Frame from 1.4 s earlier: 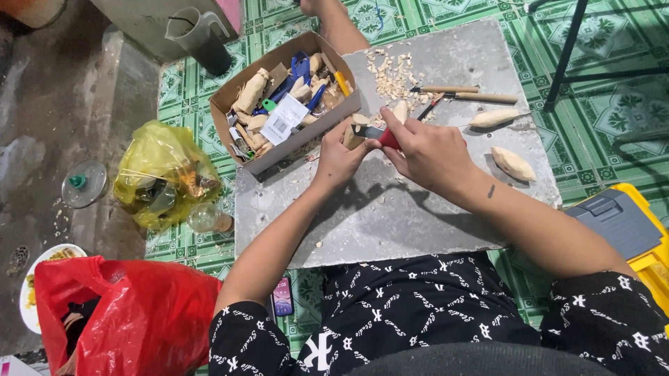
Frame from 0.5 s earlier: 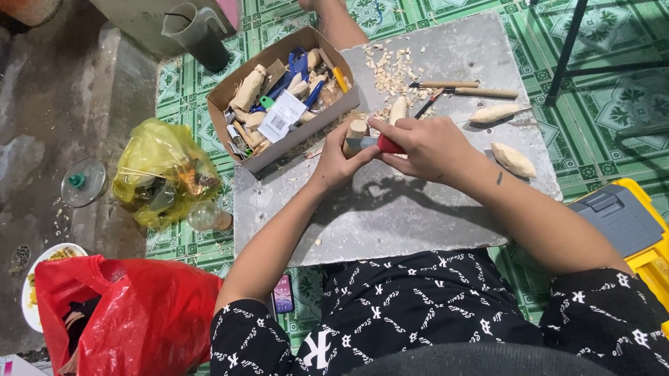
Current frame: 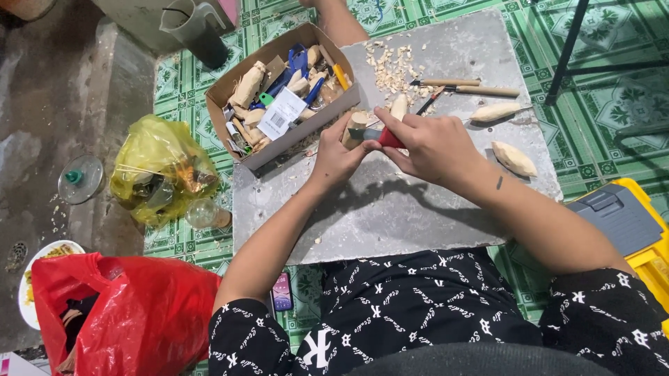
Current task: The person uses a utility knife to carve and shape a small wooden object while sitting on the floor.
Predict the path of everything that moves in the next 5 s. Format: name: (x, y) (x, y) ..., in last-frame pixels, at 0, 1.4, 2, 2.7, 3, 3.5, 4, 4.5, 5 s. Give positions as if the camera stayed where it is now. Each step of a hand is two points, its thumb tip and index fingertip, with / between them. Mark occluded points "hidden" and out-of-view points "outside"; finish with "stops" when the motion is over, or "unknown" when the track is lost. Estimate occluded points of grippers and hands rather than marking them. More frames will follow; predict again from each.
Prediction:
red-handled utility knife: (388, 137) (388, 139) (391, 128) (386, 140) (388, 137) (390, 128) stops
small partly carved wooden piece: (354, 129) (353, 131) (344, 126) (353, 132) (353, 130) (345, 129) (352, 133) (364, 142) (375, 149)
left hand: (389, 142)/(367, 134) (388, 145)/(364, 138) (382, 129)/(356, 137) (386, 143)/(361, 139) (388, 141)/(360, 140) (380, 125)/(357, 136) (371, 127)/(363, 148) (380, 139)/(369, 163) (392, 155)/(380, 161)
right hand: (387, 147)/(379, 111) (388, 150)/(375, 113) (386, 138)/(380, 101) (382, 150)/(372, 118) (386, 147)/(377, 115) (386, 138)/(379, 102) (385, 135)/(376, 100) (384, 132)/(379, 102) (387, 139)/(384, 110)

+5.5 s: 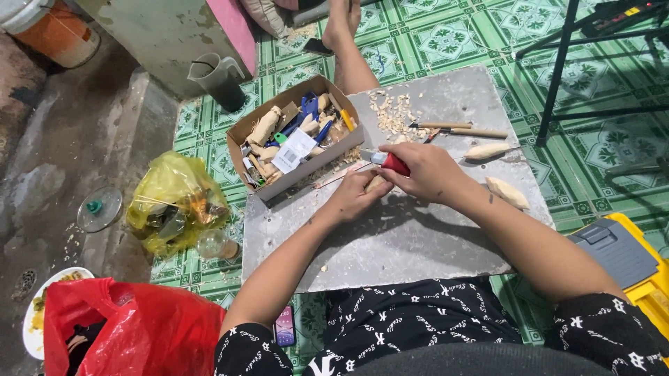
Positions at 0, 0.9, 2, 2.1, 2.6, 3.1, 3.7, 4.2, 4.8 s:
small partly carved wooden piece: (375, 182) (376, 184) (376, 183) (377, 184) (375, 183) (357, 157) (357, 159) (352, 158) (351, 156)
left hand: (389, 185)/(381, 192) (389, 191)/(374, 195) (390, 191)/(376, 196) (391, 191)/(377, 195) (389, 191)/(375, 192) (371, 167)/(371, 148) (384, 171)/(367, 167) (383, 165)/(363, 167) (381, 155)/(364, 161)

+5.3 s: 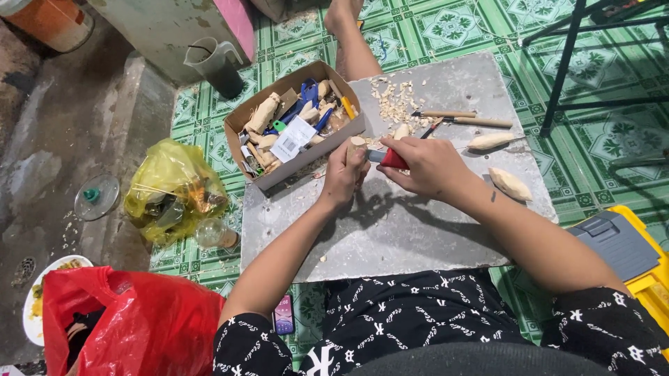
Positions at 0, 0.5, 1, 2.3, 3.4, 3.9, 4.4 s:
small partly carved wooden piece: (355, 151) (354, 152) (355, 152) (362, 158) (360, 156) (357, 163) (365, 164)
left hand: (363, 145)/(361, 161) (359, 145)/(359, 161) (360, 146)/(363, 159) (378, 159)/(371, 163) (388, 158)/(375, 162) (377, 163)/(351, 183) (384, 165)/(370, 175)

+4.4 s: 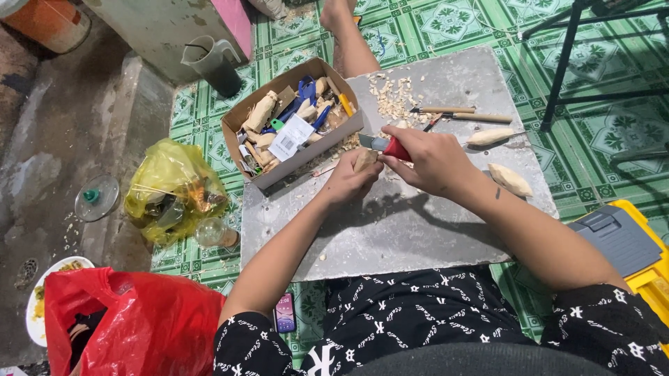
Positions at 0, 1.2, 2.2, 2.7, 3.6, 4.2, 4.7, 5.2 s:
red-handled utility knife: (393, 147) (394, 162) (395, 163) (398, 161) (401, 149) (391, 164) stops
small partly carved wooden piece: (365, 160) (373, 169) (374, 170) (375, 169) (369, 162) (367, 161) (366, 158) (363, 156)
left hand: (384, 160)/(370, 170) (393, 176)/(386, 173) (397, 178)/(384, 177) (393, 182)/(381, 185) (384, 167)/(380, 170) (385, 170)/(380, 164) (390, 174)/(380, 162) (391, 172)/(377, 162)
right hand: (387, 158)/(384, 127) (393, 175)/(397, 155) (393, 175)/(397, 157) (396, 174)/(395, 166) (396, 157)/(386, 141) (389, 174)/(381, 142) (389, 175)/(383, 148) (392, 175)/(381, 140)

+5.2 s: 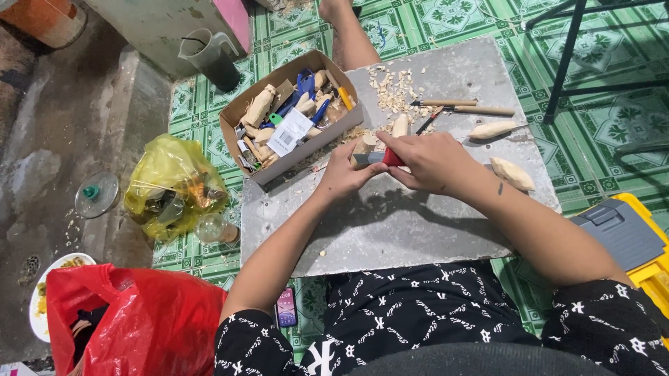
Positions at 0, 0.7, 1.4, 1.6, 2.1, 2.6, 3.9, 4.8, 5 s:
left hand: (391, 165)/(376, 155) (391, 157)/(372, 153) (393, 154)/(373, 155) (389, 151)/(374, 157) (384, 154)/(372, 166) (391, 171)/(375, 164) (392, 165)/(378, 161) stops

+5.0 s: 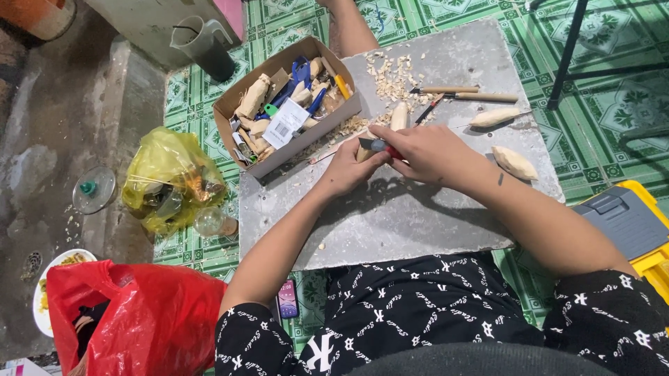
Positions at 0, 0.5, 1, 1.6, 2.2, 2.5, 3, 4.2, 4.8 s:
small partly carved wooden piece: (366, 147) (367, 149) (369, 151) (372, 154) stops
left hand: (392, 154)/(380, 156) (392, 159)/(378, 162) (392, 161)/(379, 164) (393, 163)/(379, 164) (394, 165)/(382, 165) (396, 166)/(383, 164) (396, 165)/(384, 164) (395, 166)/(391, 156) (396, 168)/(393, 152)
right hand: (394, 157)/(375, 130) (397, 158)/(380, 133) (397, 159)/(380, 134) (399, 162)/(383, 140) (399, 163)/(386, 140) (400, 165)/(387, 140) (399, 165)/(387, 141) (399, 165)/(392, 148) (400, 166)/(390, 146)

